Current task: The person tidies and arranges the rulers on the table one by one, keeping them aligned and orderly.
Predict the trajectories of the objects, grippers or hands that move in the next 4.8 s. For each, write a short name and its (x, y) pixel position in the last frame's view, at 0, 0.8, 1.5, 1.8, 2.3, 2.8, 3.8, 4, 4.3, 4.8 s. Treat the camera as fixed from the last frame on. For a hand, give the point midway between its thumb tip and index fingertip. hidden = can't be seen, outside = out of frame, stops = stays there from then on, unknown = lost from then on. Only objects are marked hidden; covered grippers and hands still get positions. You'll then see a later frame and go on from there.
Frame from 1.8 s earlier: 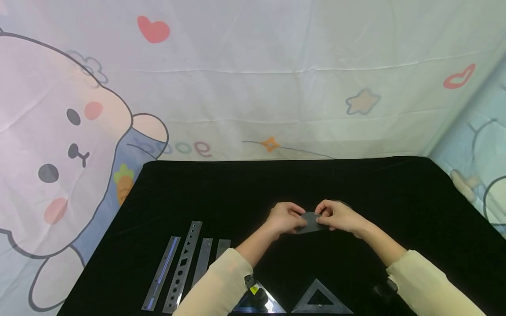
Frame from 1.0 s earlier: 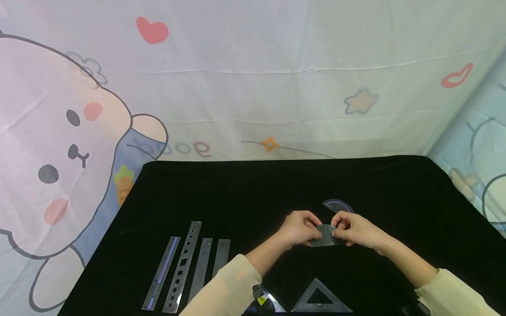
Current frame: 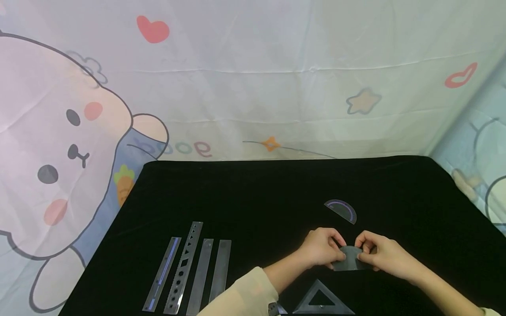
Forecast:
plain clear protractor: (351, 258) (365, 277) (376, 287) (379, 293) (381, 298) stops
left hand: (336, 248) (349, 263) (360, 272) (363, 278) (365, 282) (365, 284) (364, 284) (365, 283) (364, 280) (360, 264)
right hand: (347, 246) (362, 262) (373, 272) (377, 279) (380, 285) (380, 288) (380, 286) (379, 283) (376, 266) (369, 247)

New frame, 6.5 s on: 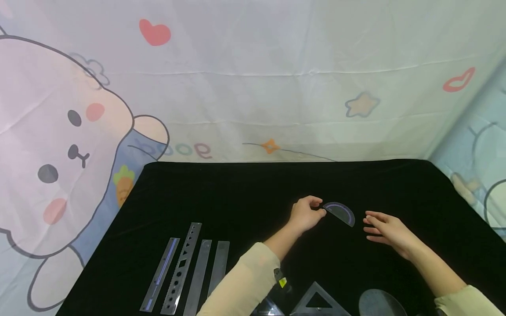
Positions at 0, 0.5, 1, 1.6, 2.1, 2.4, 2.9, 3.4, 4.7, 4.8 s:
protractor with purple arc: (341, 212) (341, 212) (341, 212) (341, 213) (340, 214) (339, 214) (342, 216) (346, 221) (363, 240) (365, 242)
left hand: (318, 203) (320, 197) (325, 197) (325, 197) (324, 199) (322, 201) (326, 208) (330, 215) (349, 229) (351, 231)
right hand: (358, 210) (354, 209) (351, 208) (351, 207) (349, 207) (347, 208) (352, 208) (352, 209) (361, 229) (362, 231)

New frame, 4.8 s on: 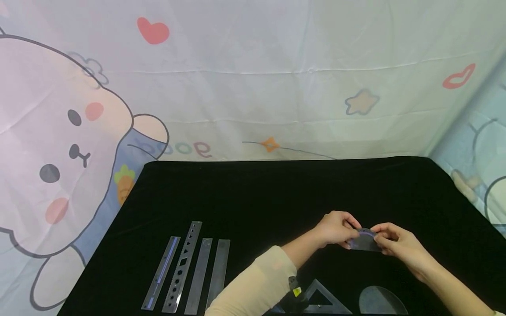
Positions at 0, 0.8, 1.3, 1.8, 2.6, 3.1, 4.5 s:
protractor with purple arc: (364, 240) (383, 256) (397, 262) (409, 273) (428, 292) (433, 297) (434, 301)
left hand: (350, 228) (365, 245) (378, 249) (390, 259) (410, 276) (413, 280) (413, 283)
right hand: (362, 228) (379, 242) (390, 246) (404, 257) (423, 274) (425, 278) (427, 283)

